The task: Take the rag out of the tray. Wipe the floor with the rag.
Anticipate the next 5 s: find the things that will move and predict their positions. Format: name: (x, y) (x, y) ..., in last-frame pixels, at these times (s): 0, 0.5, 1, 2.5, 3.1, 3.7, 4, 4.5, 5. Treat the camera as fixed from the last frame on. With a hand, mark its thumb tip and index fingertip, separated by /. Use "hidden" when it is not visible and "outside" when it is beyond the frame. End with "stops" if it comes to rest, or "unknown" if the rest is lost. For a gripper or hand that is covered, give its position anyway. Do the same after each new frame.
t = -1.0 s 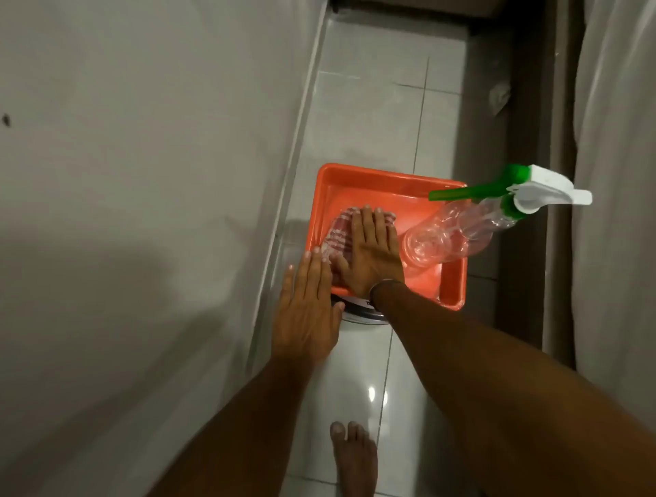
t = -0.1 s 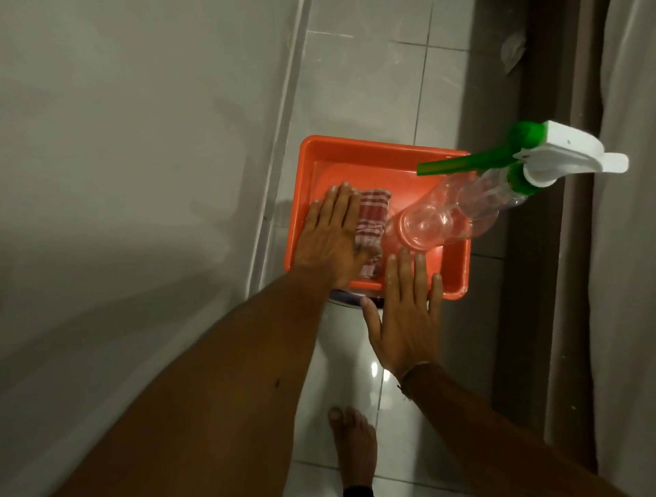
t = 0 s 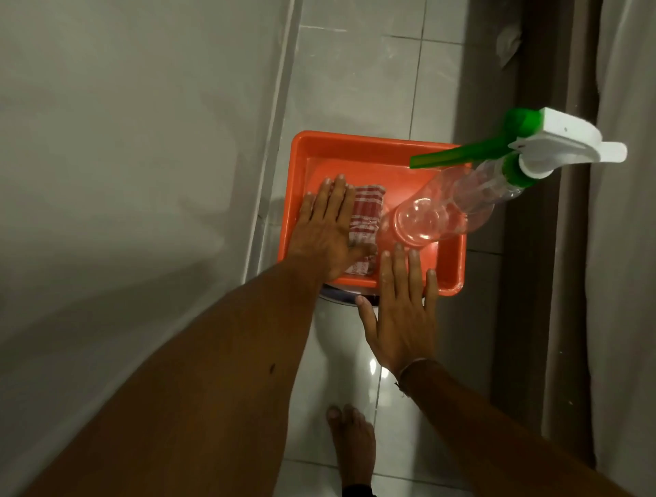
red and white checked rag: (353, 226) (352, 218) (327, 298) (269, 388) (261, 378) (248, 456) (242, 489) (256, 401) (250, 450)
left hand: (377, 246)/(348, 185) (369, 241)/(347, 183) (327, 296)/(307, 231) (291, 375)/(284, 347) (284, 375)/(267, 343) (264, 442)/(254, 419) (262, 474)/(250, 447) (278, 386)/(263, 358) (266, 436)/(256, 410)
right hand: (363, 294)/(393, 254) (363, 294)/(393, 252) (370, 350)/(409, 298) (337, 407)/(355, 378) (337, 405)/(355, 378) (329, 408)/(347, 381) (310, 413)/(328, 387) stops

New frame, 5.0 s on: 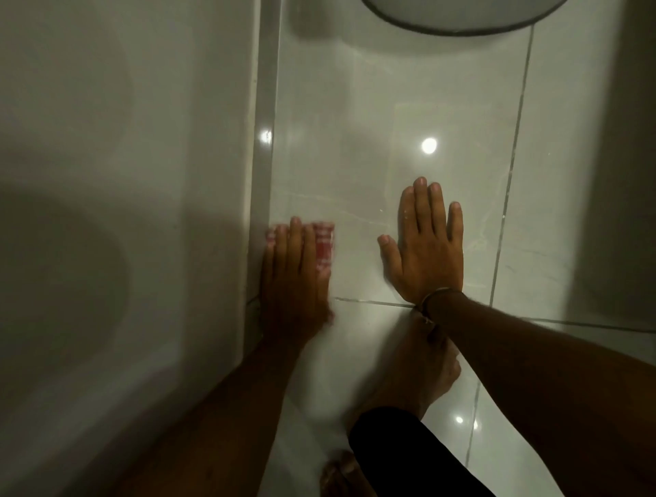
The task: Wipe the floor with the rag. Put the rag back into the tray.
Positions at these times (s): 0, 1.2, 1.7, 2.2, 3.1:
red and white checked rag: (301, 268) (304, 238) (314, 185) outside outside
left hand: (322, 264)/(302, 229) (331, 232)/(304, 195) (326, 171)/(311, 149) outside outside
right hand: (388, 232)/(418, 188) (388, 233)/(419, 188) (394, 228)/(431, 180) (537, 111)/(643, 6) outside

